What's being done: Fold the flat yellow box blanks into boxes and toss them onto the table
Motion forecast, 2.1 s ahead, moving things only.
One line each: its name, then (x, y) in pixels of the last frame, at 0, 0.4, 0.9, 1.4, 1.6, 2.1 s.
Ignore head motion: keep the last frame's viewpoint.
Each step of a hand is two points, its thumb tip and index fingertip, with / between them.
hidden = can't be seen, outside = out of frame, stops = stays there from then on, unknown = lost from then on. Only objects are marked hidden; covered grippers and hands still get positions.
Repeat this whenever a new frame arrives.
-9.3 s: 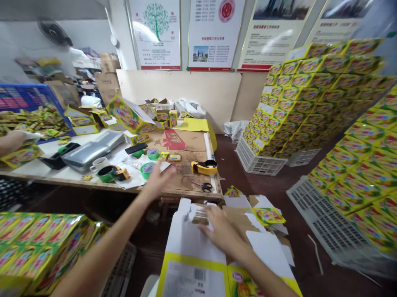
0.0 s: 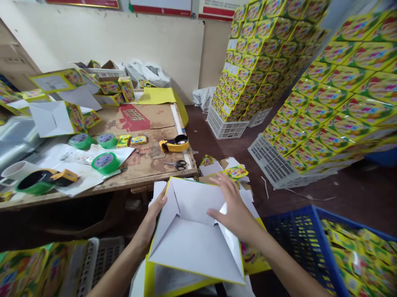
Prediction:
yellow cardboard box: (196, 229) (200, 226) (197, 225) (93, 45) (76, 42) (76, 42)
left hand: (170, 196)/(173, 185) (181, 192)/(176, 170) (179, 192)/(170, 175) (63, 56)/(18, 29) (164, 172)/(150, 151) (164, 223)/(153, 202)
right hand: (208, 204)/(209, 179) (213, 209)/(218, 178) (217, 206)/(223, 179) (233, 185)/(227, 178) (195, 222)/(191, 205) (182, 227)/(179, 217)

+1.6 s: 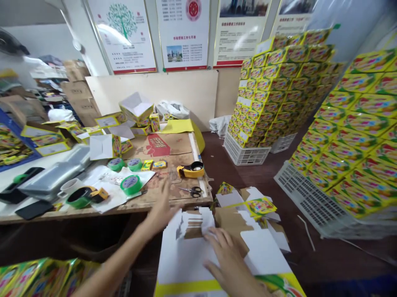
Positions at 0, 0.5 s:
left hand: (180, 198)/(170, 177) (177, 255)/(168, 228)
right hand: (209, 259)/(205, 238) (195, 262)/(192, 250)

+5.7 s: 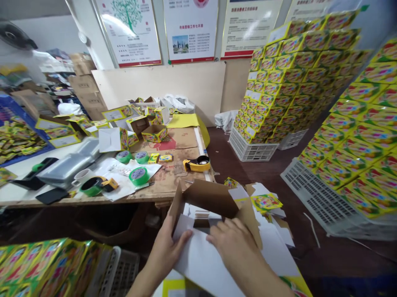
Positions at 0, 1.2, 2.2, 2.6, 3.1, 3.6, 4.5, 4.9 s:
yellow cardboard box: (214, 235) (214, 250) (148, 119) stops
yellow cardboard box: hidden hidden (194, 253) (201, 245) (226, 273) (239, 293) (204, 217) (220, 229)
left hand: (189, 232)/(182, 218) (184, 221)/(186, 218) (148, 144)/(133, 140) (165, 203)/(160, 193) (175, 220)/(171, 210) (173, 223)/(182, 221) (161, 216)/(159, 237) (191, 230)/(209, 206)
right hand: (210, 234)/(214, 243) (218, 232)/(227, 220) (236, 221)/(233, 209) (199, 244)/(196, 229) (204, 246)/(204, 244) (214, 270)/(210, 259) (215, 222)/(222, 229) (238, 221)/(244, 197)

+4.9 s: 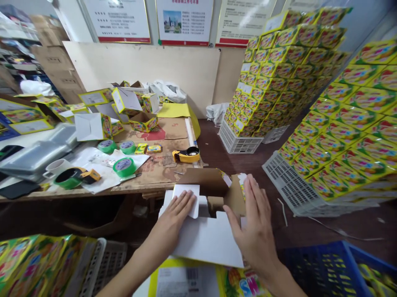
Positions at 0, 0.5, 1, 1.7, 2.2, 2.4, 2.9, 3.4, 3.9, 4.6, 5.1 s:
yellow cardboard box: (205, 219) (203, 224) (204, 221) (203, 225) (92, 77) (85, 114) stops
yellow cardboard box: (205, 280) (205, 280) (205, 280) (205, 280) (205, 280) (208, 240) (214, 256) (223, 261) (196, 230) (205, 236) (203, 241)
left hand: (177, 219)/(196, 195) (200, 237)/(207, 215) (193, 228)/(204, 215) (175, 210)/(176, 202) (156, 138)/(140, 126) (174, 197)/(162, 184) (163, 217)/(155, 205) (186, 251)/(191, 245) (158, 216)/(161, 225) (206, 262)/(214, 225) (170, 215)/(173, 213)
right hand: (223, 209)/(230, 186) (231, 179)/(221, 187) (211, 201)/(212, 184) (207, 202)/(211, 187) (200, 205)/(200, 198) (184, 232)/(181, 217) (189, 245)/(185, 227) (192, 241)/(198, 254) (192, 227)/(195, 236) (229, 230)/(221, 217) (207, 224)/(210, 208)

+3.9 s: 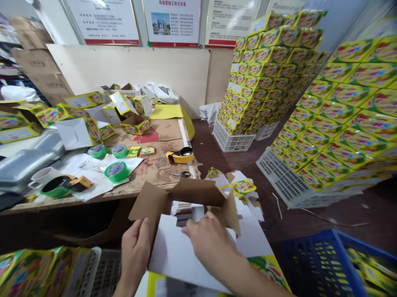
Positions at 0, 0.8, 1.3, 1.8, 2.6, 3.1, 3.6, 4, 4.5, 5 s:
yellow cardboard box: (189, 231) (196, 236) (197, 241) (135, 118) (108, 117) stops
yellow cardboard box: (248, 260) (248, 260) (248, 260) (248, 260) (216, 272) (212, 265) (187, 236) (192, 240) (192, 242) (189, 236)
left hand: (152, 219)/(154, 228) (201, 262)/(207, 224) (163, 218)/(168, 215) (138, 140)/(107, 129) (159, 220)/(168, 205) (191, 244)/(183, 259) (146, 218)/(141, 220) (164, 226)/(173, 204) (194, 263)/(202, 231) (155, 220)/(160, 219)
right hand: (186, 228)/(189, 236) (221, 228)/(213, 215) (201, 223)/(204, 208) (217, 210)/(214, 203) (186, 256)/(186, 258) unknown

